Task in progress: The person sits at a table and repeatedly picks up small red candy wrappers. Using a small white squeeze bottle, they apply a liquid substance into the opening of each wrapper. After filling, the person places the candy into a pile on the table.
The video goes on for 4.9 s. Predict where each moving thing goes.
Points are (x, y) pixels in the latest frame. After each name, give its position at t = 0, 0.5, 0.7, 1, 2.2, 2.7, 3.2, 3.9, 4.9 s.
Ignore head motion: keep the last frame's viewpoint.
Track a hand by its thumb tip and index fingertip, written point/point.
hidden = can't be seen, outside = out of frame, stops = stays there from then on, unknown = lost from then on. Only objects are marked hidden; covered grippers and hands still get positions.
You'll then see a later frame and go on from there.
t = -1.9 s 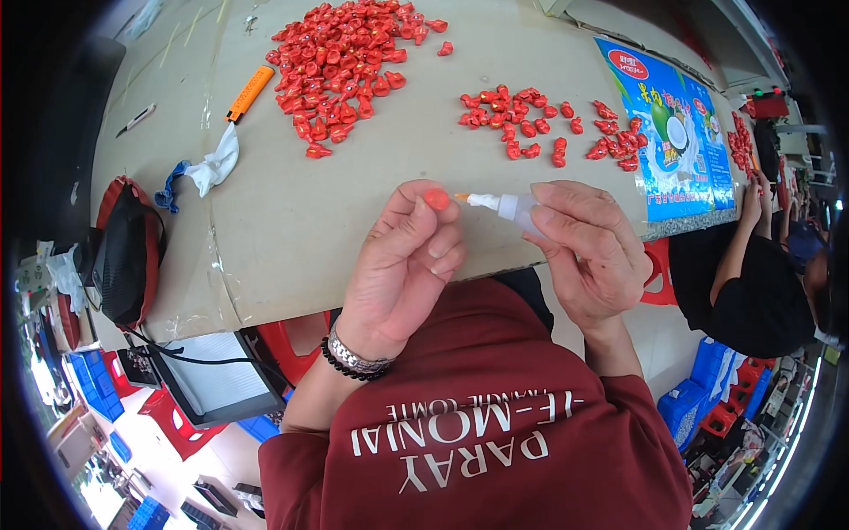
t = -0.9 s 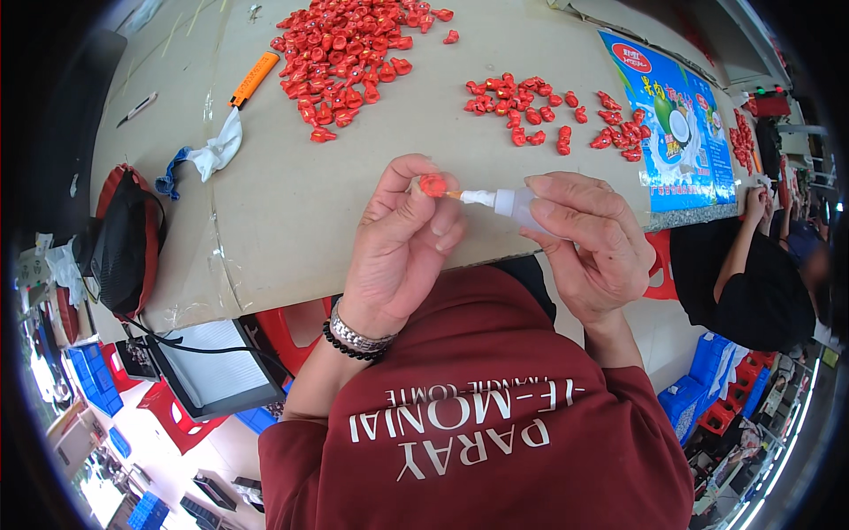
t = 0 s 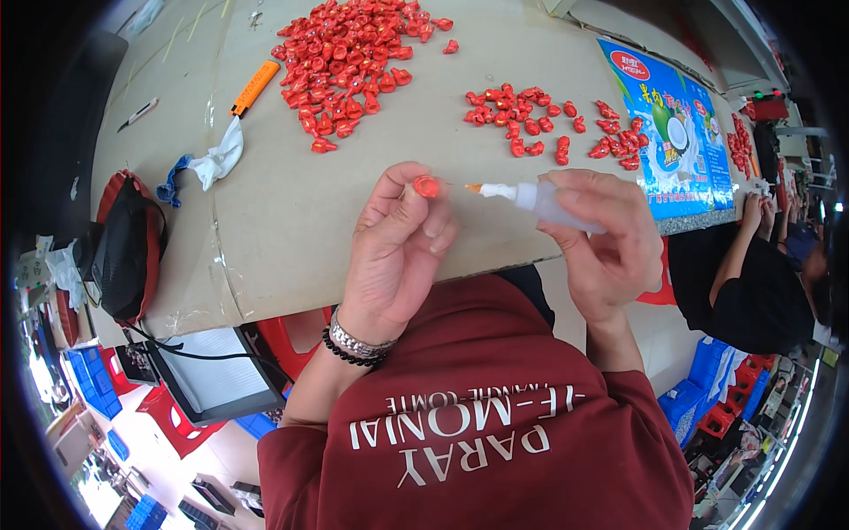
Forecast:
white squeeze bottle with orange tip: (547, 200) (561, 113) (491, 116) (428, 136) (469, 106) (514, 128) (535, 167) (536, 201) (513, 223)
red cup-shaped candy piece: (426, 187) (405, 189) (407, 190) (403, 199) (421, 219) (418, 205) (432, 205) (438, 200) (442, 211)
small red candy piece: (474, 117) (474, 117) hidden hidden hidden (464, 144) (480, 180) (469, 189) (455, 214)
left hand: (412, 189)/(420, 175) (394, 192)/(409, 185) (393, 193)/(408, 185) (394, 198)/(406, 192) (402, 218)/(425, 206) (395, 207)/(419, 198) (411, 207)/(433, 196) (420, 202)/(439, 197) (431, 213)/(437, 217)
right hand: (546, 215)/(567, 184) (526, 120)/(541, 82) (489, 120)/(487, 109) (464, 141)/(468, 133) (475, 108)/(460, 103) (469, 146)/(466, 131) (486, 182)/(486, 161) (479, 196)/(484, 179) (461, 223)/(472, 207)

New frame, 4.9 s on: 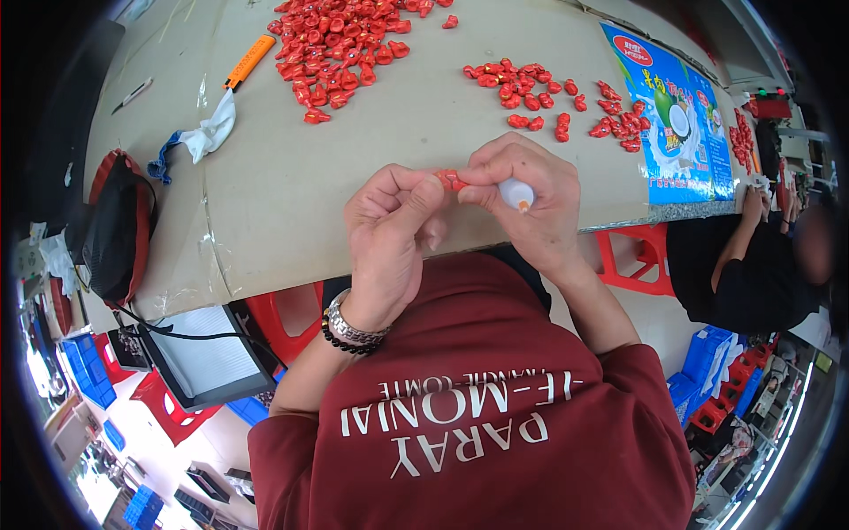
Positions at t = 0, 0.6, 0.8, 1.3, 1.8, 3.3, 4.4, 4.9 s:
white squeeze bottle with orange tip: (516, 193) (476, 193) (466, 191) (466, 196) (492, 199) (521, 181) (543, 199) (551, 201)
red cup-shaped candy piece: (442, 179) (424, 175) (415, 174) (418, 177) (439, 186) (452, 162) (482, 182) (494, 178)
small red candy piece: (456, 180) (443, 182) (434, 181) (434, 183) (449, 188) (466, 164) (494, 184) (507, 179)
left hand: (430, 180)/(437, 185) (417, 171)/(413, 188) (408, 173)/(403, 187) (413, 177)/(405, 193) (433, 187)/(434, 189) (436, 156)/(444, 156) (469, 185)/(476, 186) (492, 181)/(490, 178)
right hand: (461, 193)/(474, 176) (447, 187)/(462, 185) (438, 185)/(457, 184) (437, 191)/(458, 190) (452, 197)/(457, 184) (468, 175)/(472, 155) (490, 190)/(500, 183) (505, 189)/(517, 183)

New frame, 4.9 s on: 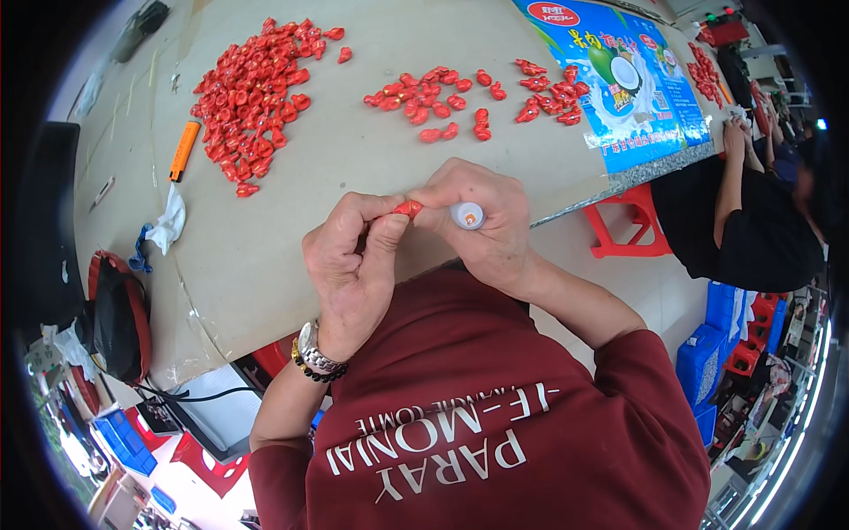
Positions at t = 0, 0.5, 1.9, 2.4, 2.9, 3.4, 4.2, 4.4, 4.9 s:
white squeeze bottle with orange tip: (467, 215) (602, 153) (368, 46) (461, 74) (413, 203) (422, 215) (407, 205) stops
red cup-shaped candy piece: (403, 209) (537, 131) hidden hidden hidden hidden hidden hidden hidden
small red candy piece: (415, 207) (555, 132) hidden hidden hidden hidden hidden hidden hidden
red cup-shaped candy piece: (247, 191) (247, 191) (246, 191) (250, 187) (334, 207) (320, 213) (319, 225) (321, 227) (326, 227)
left hand: (401, 213)/(400, 210) (495, 204)/(457, 136) (270, 199)/(250, 181) (255, 193)/(241, 182) (321, 201)/(340, 184) (316, 213)/(342, 184) (299, 223)/(333, 218) (301, 224)/(337, 226) (307, 223)/(341, 229)
right hand: (415, 217)/(426, 208) (561, 136)/(559, 130) (358, 65)/(339, 52) (410, 84)/(389, 68) (363, 209)/(356, 194) (405, 239)/(389, 187) (419, 214)/(415, 189) (434, 210)/(415, 190) (429, 208)/(417, 191)

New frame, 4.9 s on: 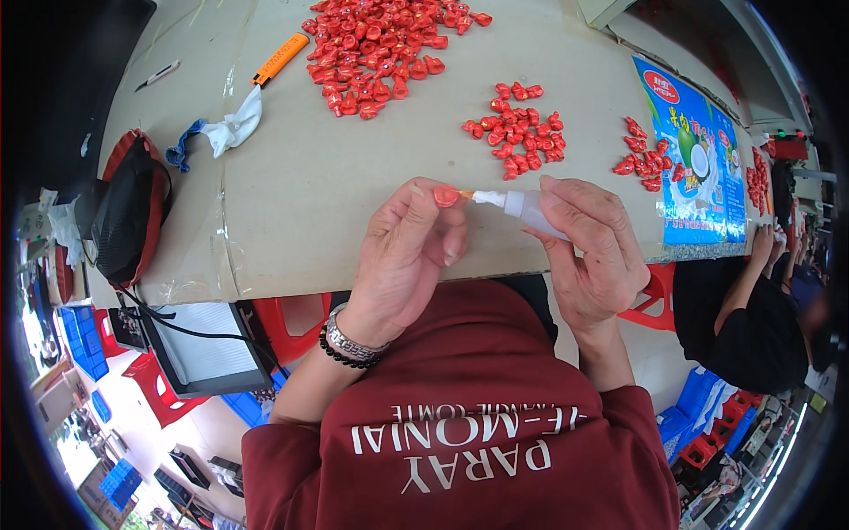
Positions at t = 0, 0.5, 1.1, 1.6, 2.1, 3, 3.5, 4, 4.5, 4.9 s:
white squeeze bottle with orange tip: (529, 208) (534, 207) (532, 209) (530, 207) (528, 203) (564, 198) (536, 116) (495, 114) (547, 172) (539, 187)
red cup-shaped candy piece: (446, 196) (445, 193) (438, 191) (431, 186) (434, 187) (421, 179) (413, 193) (408, 205) (426, 201) (431, 201)
small red candy piece: (472, 129) (472, 129) (472, 129) (472, 129) (472, 129) (472, 129) (472, 129) (473, 114) (489, 178) (475, 189)
left hand: (419, 184)/(447, 204) (417, 184)/(452, 193) (430, 193)/(432, 179) (420, 190)/(425, 179) (422, 186)/(432, 178) (409, 184)/(414, 167) (384, 181)/(427, 191) (376, 187)/(425, 214) (388, 184)/(437, 214) (397, 188)/(437, 206)
right hand: (538, 218)/(549, 200) (543, 216)/(554, 198) (546, 221)/(552, 201) (549, 219)/(550, 198) (535, 213)/(550, 195) (551, 210)/(588, 176) (502, 125)/(513, 110) (482, 121)/(483, 110) (498, 177)/(495, 165) (478, 195)/(488, 182)

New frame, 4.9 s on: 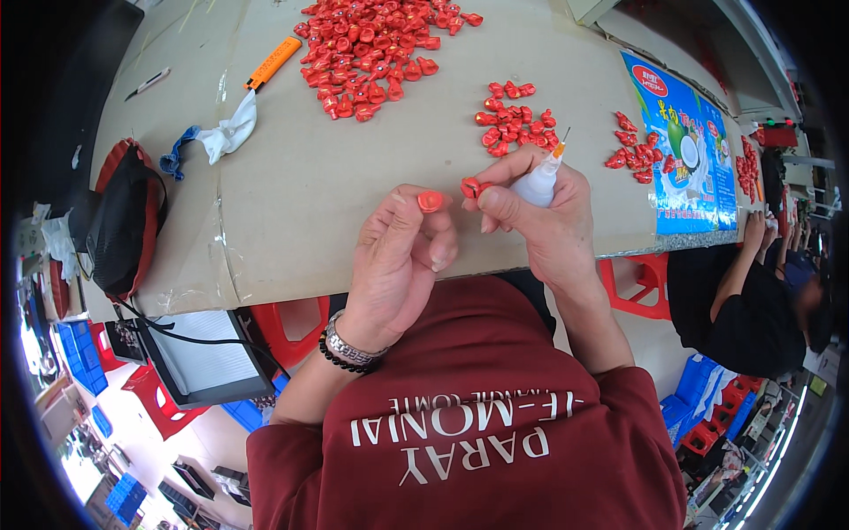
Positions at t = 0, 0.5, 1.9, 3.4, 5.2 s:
white squeeze bottle with orange tip: (536, 184) (539, 207) (518, 215) (530, 208) (616, 164)
red cup-shaped candy piece: (430, 201) (439, 198) (449, 205) (459, 206) (572, 159)
small red candy piece: (474, 188) (471, 197) (464, 205) (474, 201) (585, 160)
left hand: (396, 190)/(436, 205) (426, 201)/(438, 193) (445, 211)/(445, 208) (460, 222)/(455, 210) (455, 116)/(459, 104)
right hand: (476, 193)/(485, 181) (483, 205)/(485, 191) (467, 212)/(473, 204) (474, 217)/(484, 199) (591, 159)/(597, 151)

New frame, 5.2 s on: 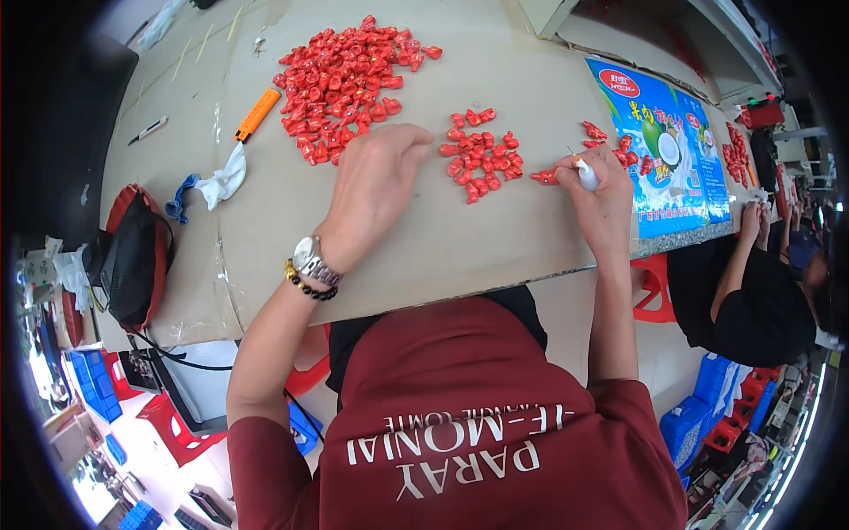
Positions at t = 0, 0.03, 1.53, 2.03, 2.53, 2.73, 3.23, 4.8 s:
white squeeze bottle with orange tip: (586, 175) (586, 175) (511, 206) (486, 223) (479, 222) (477, 222) (481, 224) (476, 236)
small red candy piece: (554, 176) (554, 175) (538, 166) stops
red cup-shaped candy piece: hidden hidden (412, 211) (401, 220) (405, 223) (404, 223) (400, 224) hidden
left hand: (420, 151)/(424, 139) (424, 146)/(427, 135) (397, 214)/(410, 201) (390, 225)/(406, 214) (391, 226)/(410, 216) (390, 226)/(409, 216) (397, 228)/(402, 214) unknown
right hand: (561, 174)/(567, 165) (562, 174)/(567, 164) (503, 229)/(525, 191) (496, 236)/(500, 218) (493, 237)/(490, 218) (493, 238)/(488, 218) (486, 240)/(494, 224) (484, 253)/(492, 236)

